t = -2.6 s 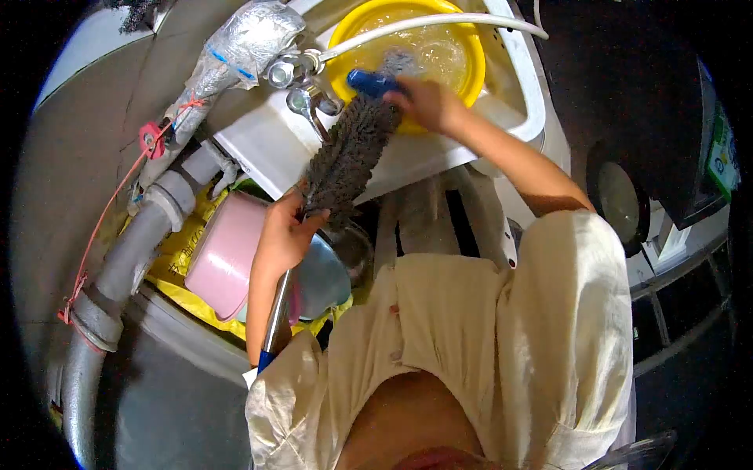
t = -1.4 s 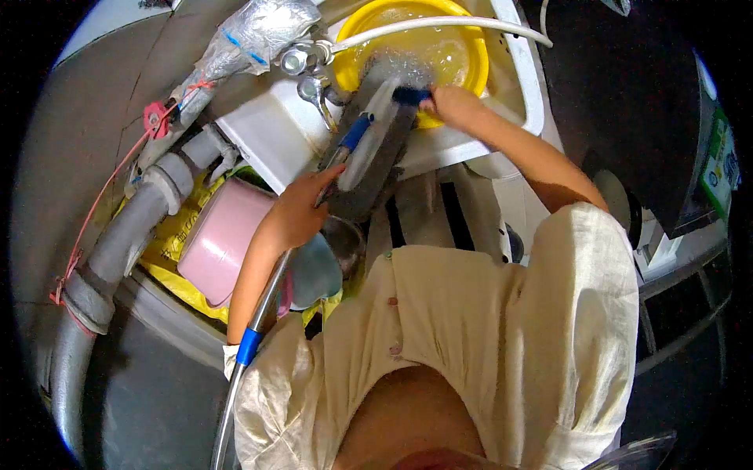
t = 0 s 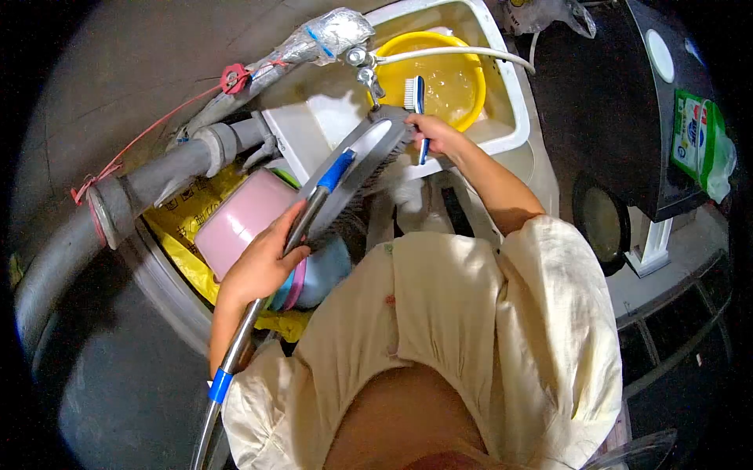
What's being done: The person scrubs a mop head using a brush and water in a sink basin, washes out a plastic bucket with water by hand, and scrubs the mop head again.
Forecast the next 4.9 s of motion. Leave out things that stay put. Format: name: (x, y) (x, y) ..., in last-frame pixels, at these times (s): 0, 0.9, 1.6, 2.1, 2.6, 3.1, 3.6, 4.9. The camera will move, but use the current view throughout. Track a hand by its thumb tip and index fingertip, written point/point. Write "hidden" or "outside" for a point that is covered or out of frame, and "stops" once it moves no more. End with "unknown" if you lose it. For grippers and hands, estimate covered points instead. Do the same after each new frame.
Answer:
gray flat mop with metal handle: (347, 164) (326, 174) (314, 176) (313, 174) (322, 170) (338, 163) (365, 165) (363, 138)
blue and white scrub brush: (419, 112) (479, 106) (494, 77) (493, 84) (476, 104) (423, 148) (409, 139) (444, 99)
yellow plastic basin: (431, 80) (427, 84) (422, 112) (421, 118) (414, 99) (426, 79) stops
left hand: (302, 248)/(303, 201) (289, 256)/(289, 219) (276, 259)/(274, 225) (275, 256)/(273, 224) (283, 256)/(280, 222) (292, 256)/(293, 216) (307, 212)/(310, 183) (326, 163)/(325, 171)
right hand: (403, 118)/(411, 124) (464, 105)/(464, 114) (473, 70)/(474, 83) (474, 80)/(474, 93) (460, 104)/(459, 115) (409, 155)/(408, 163) (382, 145)/(378, 160) (437, 112)/(439, 116)

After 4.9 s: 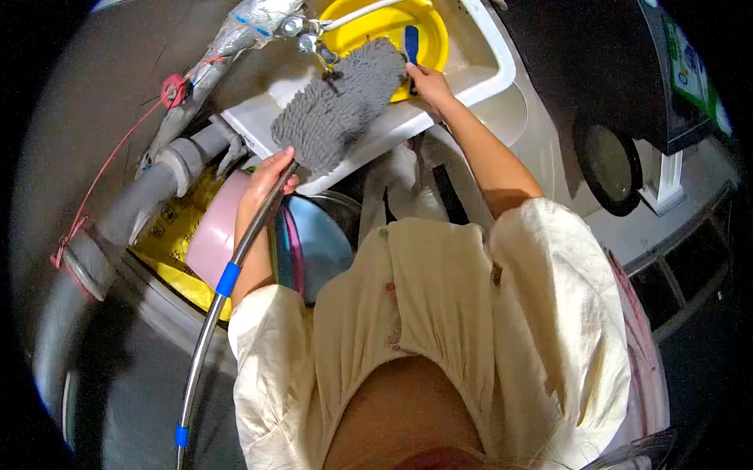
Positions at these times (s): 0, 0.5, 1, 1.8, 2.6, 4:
blue and white scrub brush: (412, 53) (395, 52) stops
white bucket with green handle: (494, 115) (494, 115) (494, 115) (481, 109) (558, 152) (510, 101)
left hand: (291, 149)/(293, 159) (281, 164)/(288, 165) (287, 175)/(305, 170) (393, 192)/(398, 190) (447, 147)/(449, 147) (473, 86)/(448, 61)
right hand: (406, 67)/(410, 72) (469, 163)/(465, 163) (518, 140)/(522, 142) (505, 126)/(506, 127) (565, 188)/(562, 195) (618, 136)/(624, 153)

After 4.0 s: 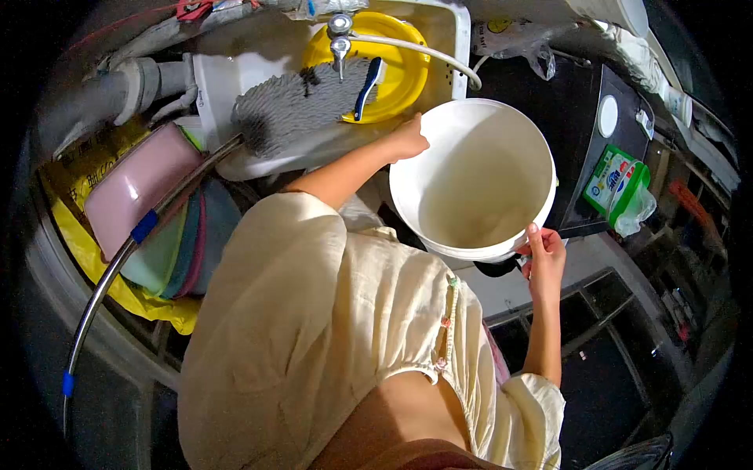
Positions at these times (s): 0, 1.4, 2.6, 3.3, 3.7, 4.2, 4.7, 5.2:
yellow plastic basin: (369, 66) (366, 65) (370, 62) (369, 66) (344, 74) (311, 83) (314, 80) (373, 132)
white bucket with green handle: (473, 179) (453, 143) (468, 131) (478, 133) (487, 141) (487, 149) (506, 182) (539, 254)
left hand: (427, 145)/(415, 115) (410, 103)/(409, 111) (395, 98)/(393, 104) (379, 113)/(370, 112) (328, 120)/(325, 119) (313, 100)/(312, 99) (315, 130)/(316, 123) (468, 186)/(460, 163)
right hand: (533, 224)/(531, 235) (524, 182)/(526, 199) (531, 177)/(534, 191) (531, 183)/(535, 195) (536, 187)/(538, 199) (537, 197)/(539, 207) (538, 225)/(535, 237) (576, 286)/(567, 282)

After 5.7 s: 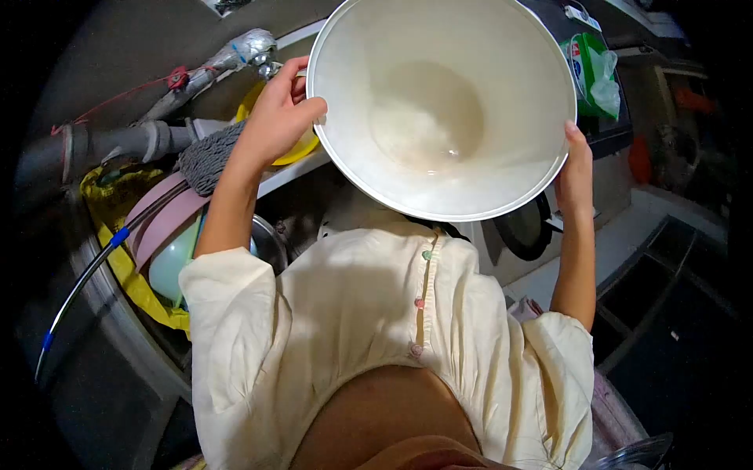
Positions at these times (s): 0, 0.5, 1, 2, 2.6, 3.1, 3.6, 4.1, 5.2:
white bucket with green handle: (441, 103) (409, 106) (406, 102) (399, 85) (405, 90) (425, 108) (415, 97) (402, 89) (400, 93)
left hand: (325, 105)/(326, 63) (311, 115)/(304, 79) (314, 115)/(311, 70) (315, 110)/(313, 66) (309, 117)/(306, 68) (321, 111)/(316, 65) (319, 114)/(318, 70) (310, 112)/(313, 69) (308, 104)/(309, 61)
right hand: (570, 123)/(548, 119) (508, 125)/(499, 133) (380, 120)/(387, 102) (387, 125)/(379, 117) (337, 112)/(342, 112) (407, 118)/(414, 115) (323, 116)/(328, 114) (396, 100)/(403, 101) (330, 82)/(322, 92)

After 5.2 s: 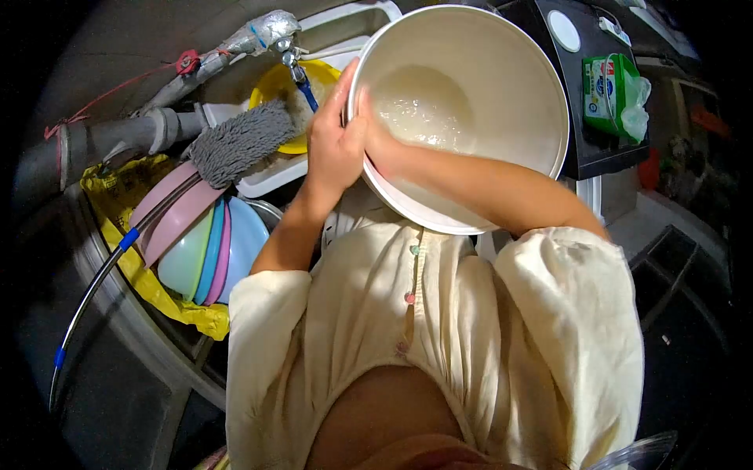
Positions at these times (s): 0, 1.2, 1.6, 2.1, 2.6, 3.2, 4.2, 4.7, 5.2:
white bucket with green handle: (459, 119) (472, 149) (496, 157) (462, 141) (446, 119) (442, 107) (433, 100) (447, 103) (449, 107)
left hand: (355, 116)/(357, 65) (368, 125)/(366, 74) (404, 115)/(407, 70) (411, 120)/(414, 112) (409, 110)/(408, 111) (409, 108)/(408, 110) (409, 103)/(411, 105) (411, 118)/(411, 118) (424, 110)/(428, 109)
right hand: (375, 88)/(358, 91) (574, 141)/(545, 136) (618, 198)/(592, 194) (521, 160)/(531, 174) (488, 120)/(505, 135) (471, 97)/(492, 110) (434, 77)/(458, 81) (412, 71)/(434, 70) (418, 79)/(442, 80)

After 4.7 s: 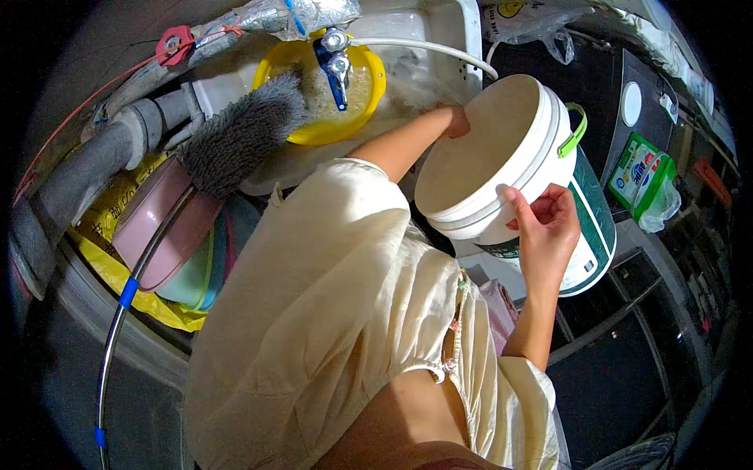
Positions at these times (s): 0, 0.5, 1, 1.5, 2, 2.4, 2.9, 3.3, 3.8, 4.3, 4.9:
white bucket with green handle: (508, 176) (509, 183) (517, 210) (499, 254) (481, 181) (451, 134) (468, 166) (468, 166) (468, 166) (468, 166) hidden
round black washing machine door: (517, 217) (517, 217) (517, 217) (517, 217) (517, 217) (517, 217) (517, 217) (533, 247) (538, 239) (549, 230) (550, 222)
left hand: (445, 132)/(444, 128) (465, 133)/(467, 129) (467, 144)/(477, 117) (459, 213)/(479, 186) (446, 165)/(453, 145) (420, 130)/(412, 118) (469, 231)/(470, 226) (544, 286)/(549, 280) (548, 266)/(554, 255) (551, 260)/(549, 250) (552, 262)/(547, 257)
right hand: (512, 191)/(532, 195) (513, 200)/(534, 209) (551, 263)/(549, 263) (508, 278)/(503, 274) (468, 260)/(470, 254) (451, 270)/(456, 264) (516, 281)/(515, 272) (540, 302)/(538, 297) (586, 271)/(583, 267) (587, 262)/(581, 261) (618, 203)/(608, 199)

